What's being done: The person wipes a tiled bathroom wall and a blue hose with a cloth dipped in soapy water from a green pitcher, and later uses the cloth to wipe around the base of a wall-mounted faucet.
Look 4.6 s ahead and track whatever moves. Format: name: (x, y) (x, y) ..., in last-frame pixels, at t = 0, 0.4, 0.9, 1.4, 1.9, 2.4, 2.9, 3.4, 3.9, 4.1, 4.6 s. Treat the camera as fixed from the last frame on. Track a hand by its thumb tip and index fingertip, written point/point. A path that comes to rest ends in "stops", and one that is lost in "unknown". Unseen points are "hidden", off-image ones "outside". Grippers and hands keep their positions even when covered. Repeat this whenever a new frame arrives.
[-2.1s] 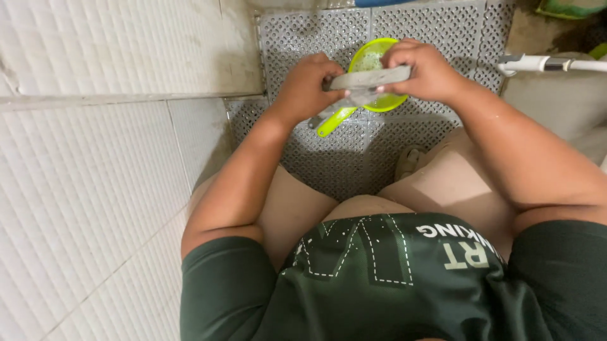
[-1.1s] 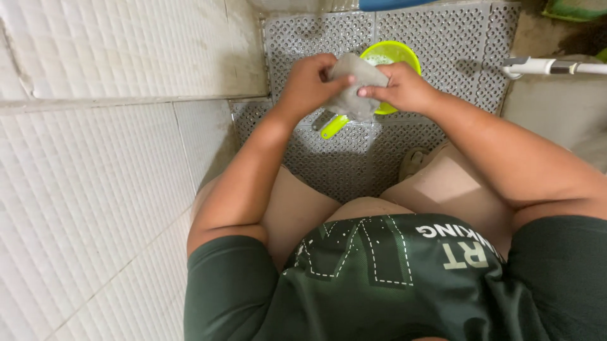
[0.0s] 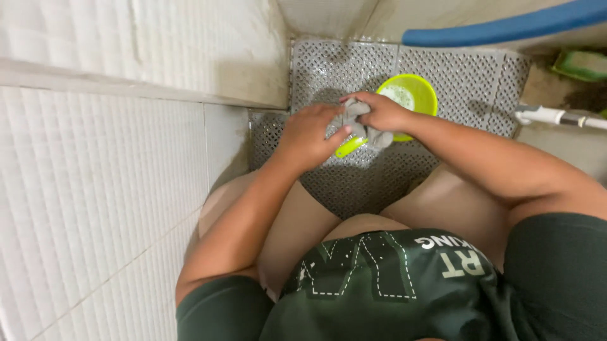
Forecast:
gray cloth: (361, 120) (330, 72) (289, 10) (296, 10) (303, 17) (303, 36) (307, 30) (328, 14) (349, 5) hidden hidden
left hand: (345, 133)/(340, 113) (336, 132)/(341, 104) (324, 110)/(321, 68) (323, 105)/(317, 60) (322, 104)/(316, 57) (319, 104)/(310, 58) (319, 106)/(316, 65) (316, 110)/(325, 78) (311, 112)/(326, 80) (311, 111)/(328, 77) (318, 111)/(331, 78)
right hand: (359, 122)/(341, 98) (324, 21)/(311, 8) (313, 34)/(295, 24) (302, 42)/(282, 32) (307, 51)/(296, 42) (300, 62)/(292, 54) (313, 54)/(305, 49) (344, 34)/(331, 23) (368, 16)/(353, 8) (395, 41)/(379, 33) (411, 38)/(395, 24)

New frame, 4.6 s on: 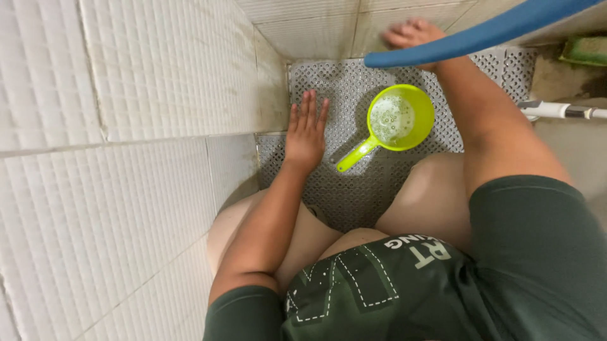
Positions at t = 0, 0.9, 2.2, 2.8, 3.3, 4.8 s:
gray cloth: hidden (402, 28) (341, 53) hidden hidden (447, 29)
left hand: (316, 131)/(324, 99) (311, 132)/(319, 99) (319, 133)/(323, 99) (321, 134)/(320, 98) (322, 134)/(321, 97) (410, 111)/(415, 63)
right hand: (400, 50)/(382, 40) (407, 34)/(396, 28) (360, 63)/(349, 56) (377, 76)/(367, 71) (395, 76)/(390, 72) (457, 42)/(447, 38)

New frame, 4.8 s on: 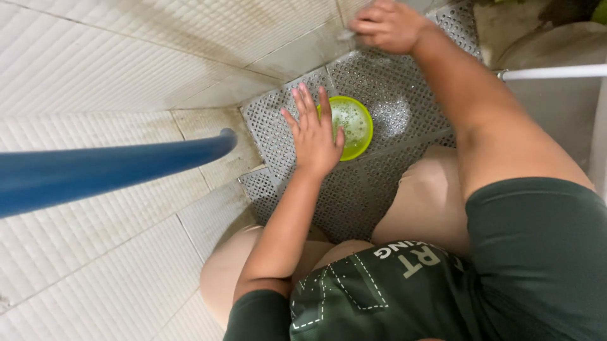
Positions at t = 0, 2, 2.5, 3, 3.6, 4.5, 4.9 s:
gray cloth: (353, 33) hidden hidden hidden hidden outside (383, 15)
left hand: (339, 127)/(318, 88) (318, 140)/(285, 107) (328, 147)/(303, 112) (335, 146)/(308, 109) (340, 148)/(310, 112) (338, 143)/(306, 104) (350, 144)/(321, 105)

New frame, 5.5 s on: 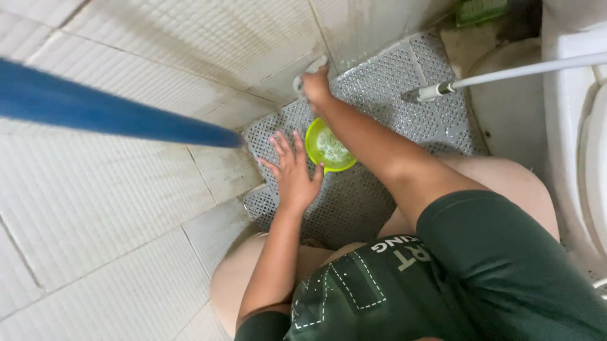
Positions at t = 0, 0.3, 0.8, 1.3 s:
gray cloth: (309, 74) (305, 93) (352, 80) (330, 104)
left hand: (321, 167)/(293, 134) (308, 172)/(293, 148) (330, 175)/(323, 164) (325, 175)/(324, 165)
right hand: (307, 73)/(321, 61) (299, 88)/(295, 84) (345, 90)/(343, 74) (330, 116)/(330, 89)

